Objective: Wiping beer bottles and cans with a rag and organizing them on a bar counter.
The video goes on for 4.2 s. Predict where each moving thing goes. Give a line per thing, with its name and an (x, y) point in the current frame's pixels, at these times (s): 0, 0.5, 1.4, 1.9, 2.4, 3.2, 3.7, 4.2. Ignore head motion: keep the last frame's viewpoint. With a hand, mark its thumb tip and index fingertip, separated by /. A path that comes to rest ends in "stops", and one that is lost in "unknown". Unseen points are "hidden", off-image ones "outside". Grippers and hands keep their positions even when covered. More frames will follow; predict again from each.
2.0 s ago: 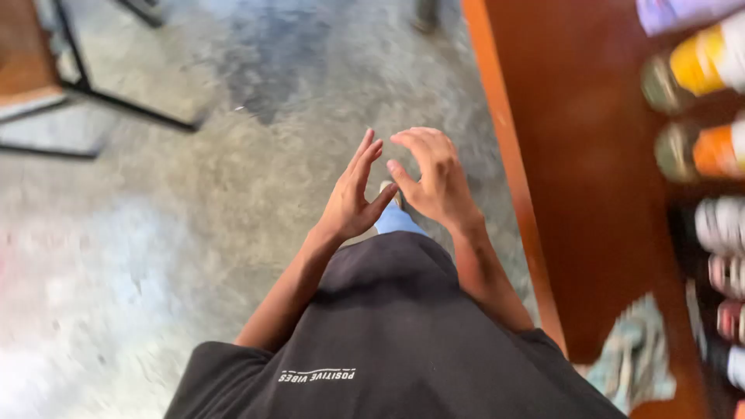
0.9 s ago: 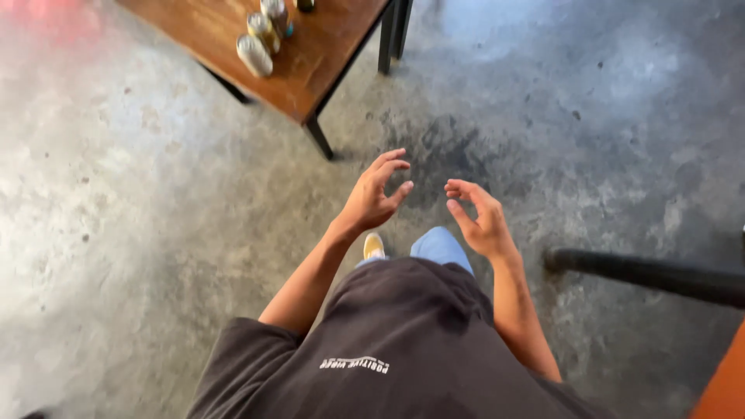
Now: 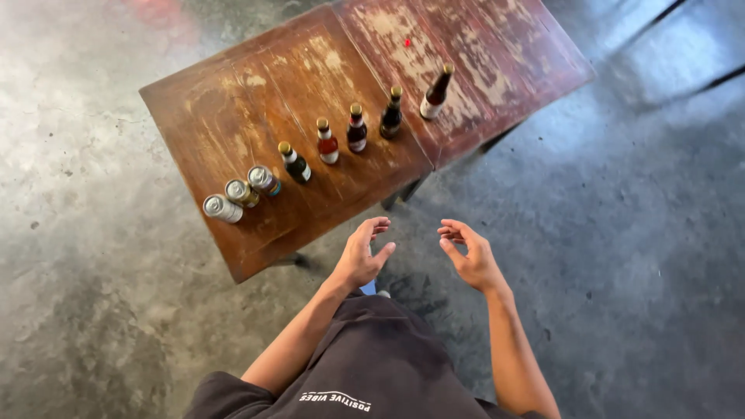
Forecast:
brown beer bottle with white label: (435, 95) (435, 95) (320, 112) (316, 220) (351, 357) outside outside outside
dark beer bottle with gold neck label: (391, 115) (391, 115) (285, 137) (332, 281) (394, 378) outside outside outside
left hand: (393, 247)/(387, 221) (388, 116)/(356, 91) (294, 134)/(286, 128) (329, 273)/(324, 281) (385, 379)/(385, 385) outside outside outside
right hand: (442, 242)/(442, 224) (422, 134)/(425, 116) (325, 113)/(317, 104) (318, 212)/(303, 221) (347, 346)/(337, 361) outside outside outside

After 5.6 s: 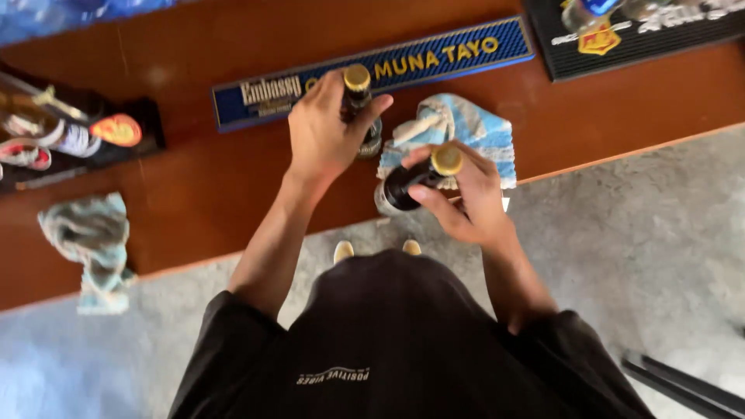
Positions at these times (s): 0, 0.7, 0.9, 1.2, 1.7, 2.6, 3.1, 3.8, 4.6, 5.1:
brown beer bottle with white label: (411, 184) (401, 201) (392, 209) (392, 205) (408, 250) (320, 383) (247, 418) (295, 348) (255, 365) outside
blue and white striped rag: (460, 134) (460, 134) (460, 134) (460, 153) (386, 258) outside outside outside outside outside
left hand: (389, 100)/(356, 77) (425, 232)/(387, 188) (417, 240)/(383, 199) (418, 245)/(393, 206) (356, 285)/(382, 260) (246, 380)/(299, 390) (258, 342)/outside (234, 342)/(295, 361) (259, 325)/(267, 379) outside
right hand: (413, 191)/(415, 159) (401, 217)/(392, 174) (437, 151)/(440, 134) (480, 158)/(473, 159) (386, 269)/(377, 271) (278, 378)/(297, 362) (329, 415)/(318, 399) (268, 383)/(265, 374) (275, 351)/(282, 344) outside

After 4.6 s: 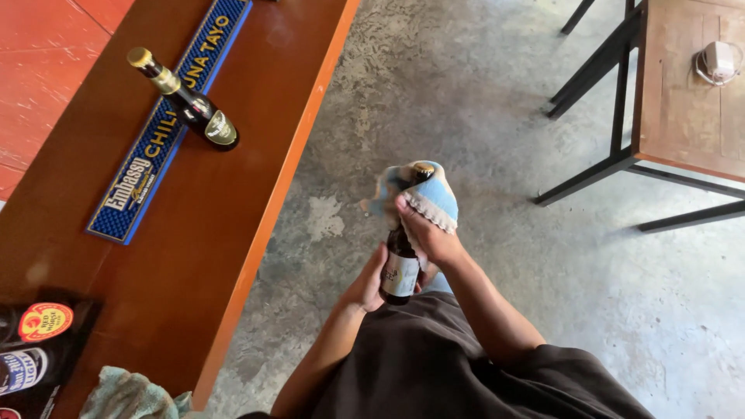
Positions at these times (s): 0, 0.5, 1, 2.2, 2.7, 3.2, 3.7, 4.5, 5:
brown beer bottle with white label: (405, 247) (492, 229) (619, 266) (286, 184) (112, 93) (11, 154) (18, 150) (13, 140) (4, 137)
blue and white striped rag: (421, 198) (516, 254) (682, 292) (350, 187) (223, 70) (145, 104) (147, 134) (125, 140) (125, 140)
left hand: (373, 241)/(421, 255) (461, 252)/(474, 239) (556, 287)/(565, 261) (323, 213)/(301, 191) (182, 113)/(126, 114) (85, 176)/(21, 163) (95, 173)/(28, 154) (70, 172)/outside (70, 156)/outside
right hand: (398, 203)/(396, 209) (465, 268)/(467, 259) (608, 289)/(595, 251) (355, 223)/(332, 214) (226, 114)/(219, 109) (170, 162)/(151, 155) (137, 173)/(152, 169) (97, 180)/(64, 164) (110, 182)/(39, 137)

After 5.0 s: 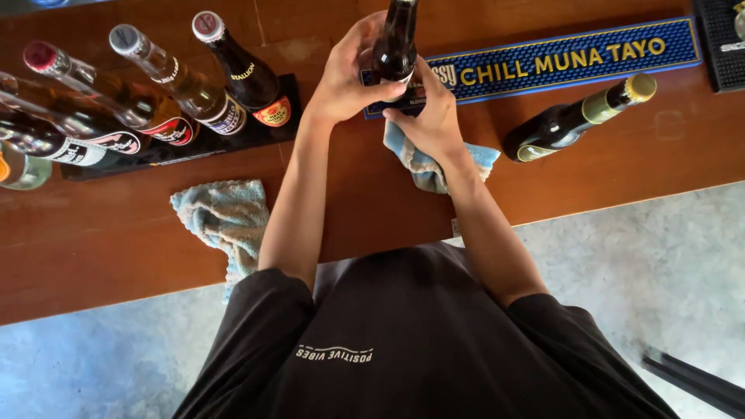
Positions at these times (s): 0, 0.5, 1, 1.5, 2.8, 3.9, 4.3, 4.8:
brown beer bottle with white label: (395, 52) (397, 51) (405, 56) (413, 62) stops
dark beer bottle with gold neck label: (566, 123) (566, 123) (566, 123) (566, 123) outside outside outside outside
blue and white striped rag: (431, 161) (431, 161) (431, 161) (462, 200) outside outside outside outside
left hand: (400, 92)/(393, 19) (394, 96)/(390, 32) (390, 95)/(390, 21) (433, 135)/(451, 125) outside outside outside outside
right hand: (389, 117)/(407, 53) (392, 106)/(408, 65) (395, 104)/(417, 66) (431, 209)/(447, 189) outside outside outside outside

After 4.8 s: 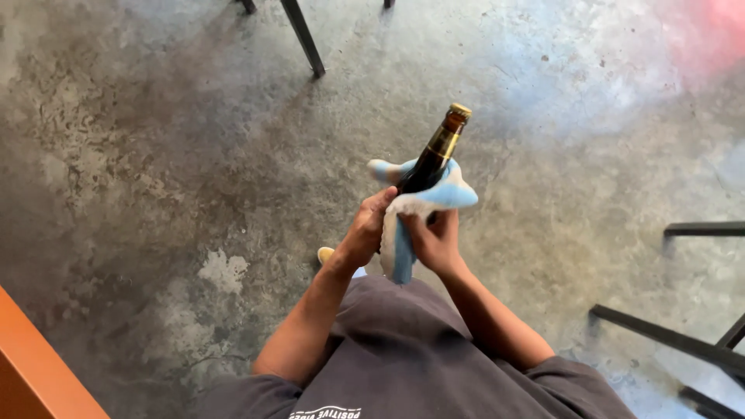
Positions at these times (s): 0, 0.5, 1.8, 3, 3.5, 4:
dark beer bottle with gold neck label: (425, 175) (416, 173) (359, 305) (21, 403) outside outside
blue and white striped rag: (421, 209) (408, 169) (288, 247) (80, 251) outside outside
left hand: (389, 189)/(410, 206) (376, 195)/(394, 185) (330, 310)/(369, 274) (136, 411)/(154, 340) outside/(24, 348) outside
right hand: (405, 216)/(405, 204) (409, 149)/(410, 153) (277, 194)/(269, 227) (73, 248)/(34, 233) outside outside

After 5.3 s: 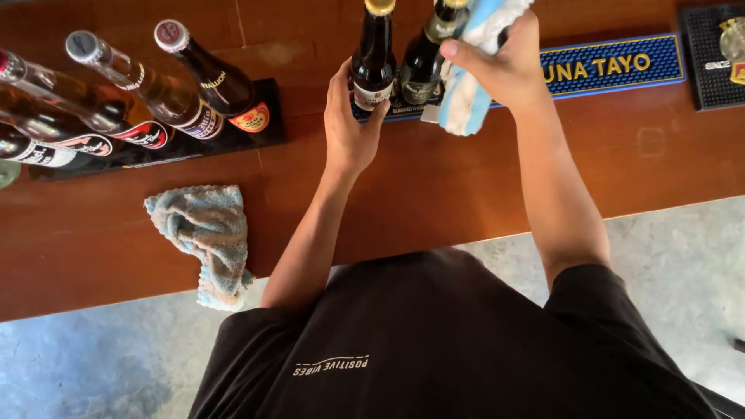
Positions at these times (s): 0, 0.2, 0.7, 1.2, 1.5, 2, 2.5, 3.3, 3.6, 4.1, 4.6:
brown beer bottle with white label: (374, 61) (374, 64) (379, 68) (390, 73) (397, 83) (428, 146) (428, 146) hidden hidden hidden hidden
dark beer bottle with gold neck label: (427, 56) (430, 64) (430, 65) (448, 74) (463, 91) (483, 146) (483, 146) hidden hidden hidden hidden
blue and white striped rag: (471, 72) (474, 80) (456, 98) (467, 106) (472, 113) (480, 199) (415, 213) (444, 308) hidden hidden hidden
left hand: (384, 106)/(356, 61) (385, 102)/(356, 59) (388, 99)/(361, 56) (393, 105)/(366, 60) (390, 109)/(357, 61) (427, 244)/(401, 213) (366, 316)/(327, 302) outside outside outside outside
right hand: (449, 46)/(466, 40) (441, 76)/(451, 61) (422, 93)/(438, 77) (426, 104)/(437, 70) (423, 110)/(447, 88) (462, 205)/(490, 237) (379, 238)/(381, 222) (241, 410)/(207, 396) (222, 409)/(197, 399) (157, 375)/(143, 356) outside

